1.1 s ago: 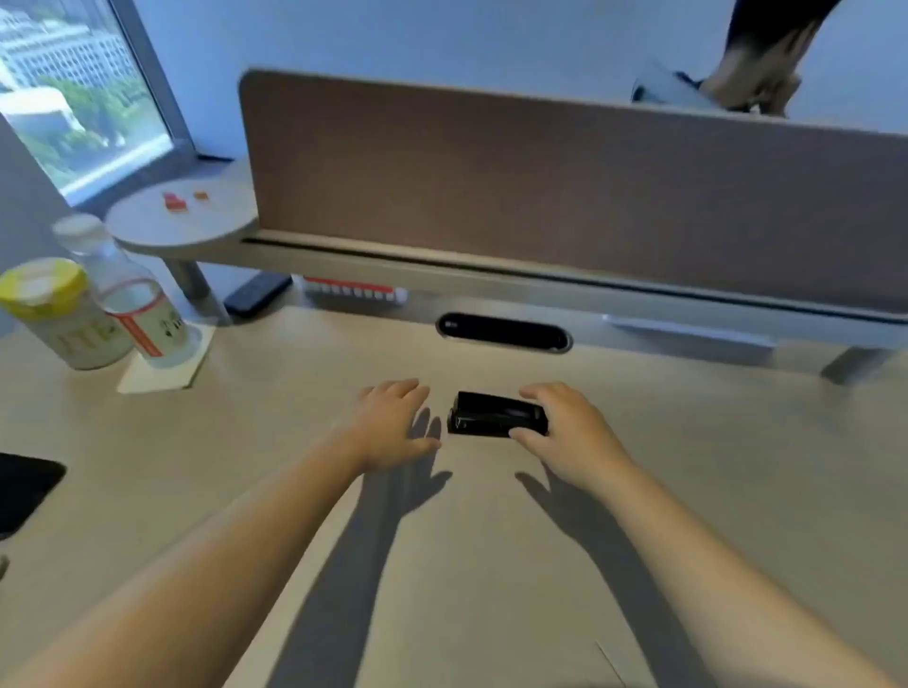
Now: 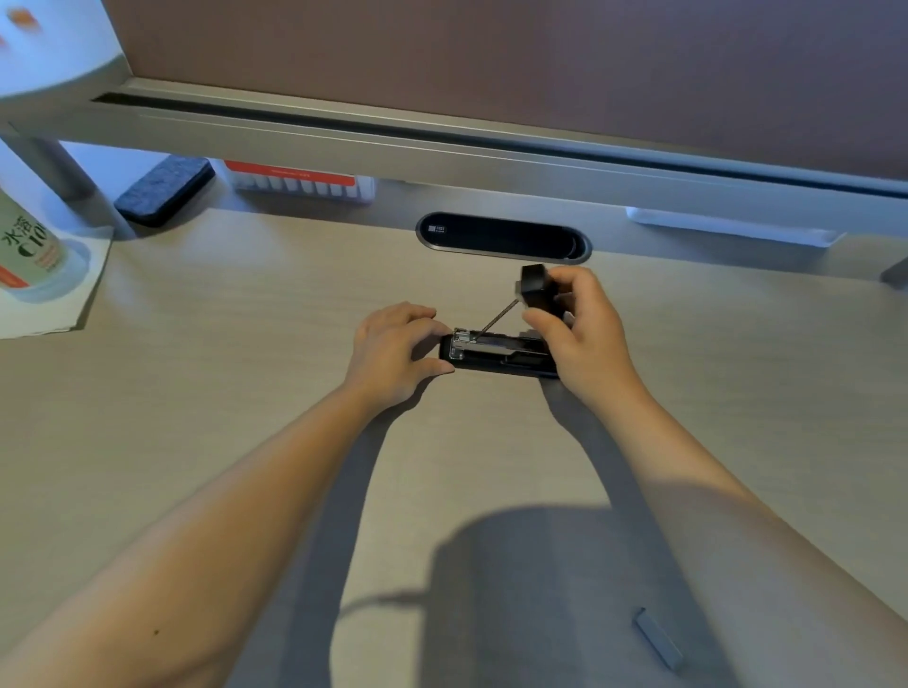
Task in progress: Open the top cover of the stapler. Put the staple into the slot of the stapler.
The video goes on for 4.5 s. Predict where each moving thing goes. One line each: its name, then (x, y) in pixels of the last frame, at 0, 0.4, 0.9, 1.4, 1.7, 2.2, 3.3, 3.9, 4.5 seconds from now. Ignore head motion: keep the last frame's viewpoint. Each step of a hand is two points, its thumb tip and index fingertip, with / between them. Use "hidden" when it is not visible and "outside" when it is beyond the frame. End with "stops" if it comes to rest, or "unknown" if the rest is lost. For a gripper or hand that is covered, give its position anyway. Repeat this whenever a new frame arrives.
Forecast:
black stapler: (504, 349) (540, 352) (551, 374) (569, 487) (573, 534) (536, 585) (516, 600) (513, 594) (564, 606)
silver strip of staples: (657, 638) (657, 638) (657, 638) (657, 638) (648, 653) (558, 642) (503, 634) (486, 643) (486, 643)
left hand: (450, 360)/(448, 330) (448, 366)/(443, 333) (467, 380)/(449, 351) (482, 491)/(465, 455) (487, 541)/(464, 493) (471, 584)/(455, 534) (471, 599)/(465, 540) (470, 593)/(463, 537) (458, 591)/(447, 543)
right hand: (523, 305)/(529, 272) (632, 310)/(649, 266) (649, 362)/(717, 322) (610, 624)/(645, 555) (650, 645)/(652, 625) (569, 628)/(562, 590) (521, 606)/(532, 571) (514, 613)/(527, 567) (643, 605)/(781, 578)

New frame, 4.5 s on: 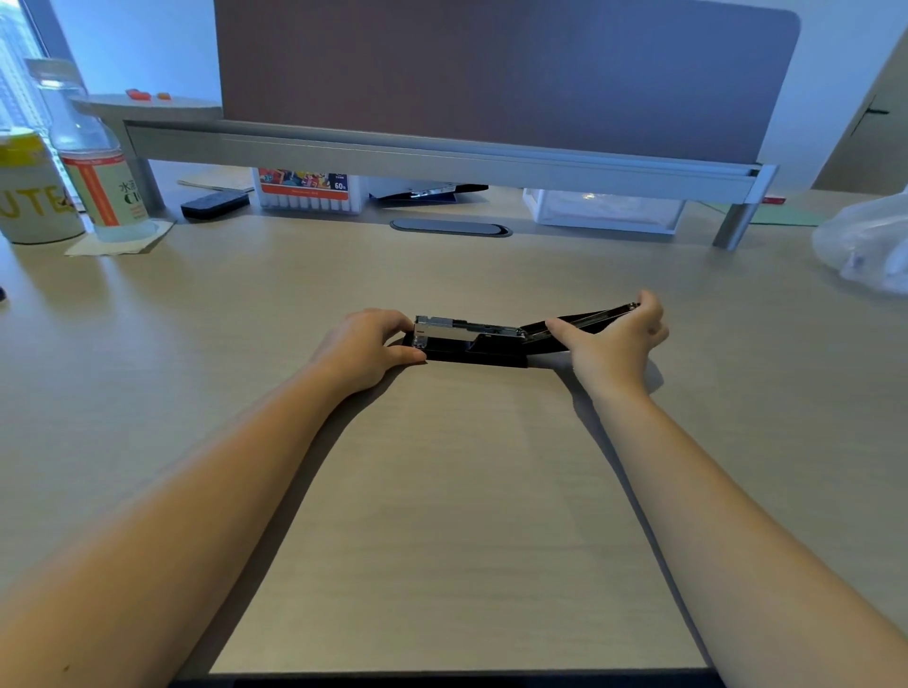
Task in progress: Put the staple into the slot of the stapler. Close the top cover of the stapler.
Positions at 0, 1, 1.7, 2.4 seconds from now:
black stapler: (504, 345) (462, 326) (467, 332) (470, 314)
left hand: (425, 348)/(417, 332) (429, 345)/(422, 327) (441, 304)/(426, 319) (434, 328)/(421, 309)
right hand: (553, 316)/(636, 287) (458, 326)/(459, 281) (483, 350)/(510, 296) (496, 333)/(511, 301)

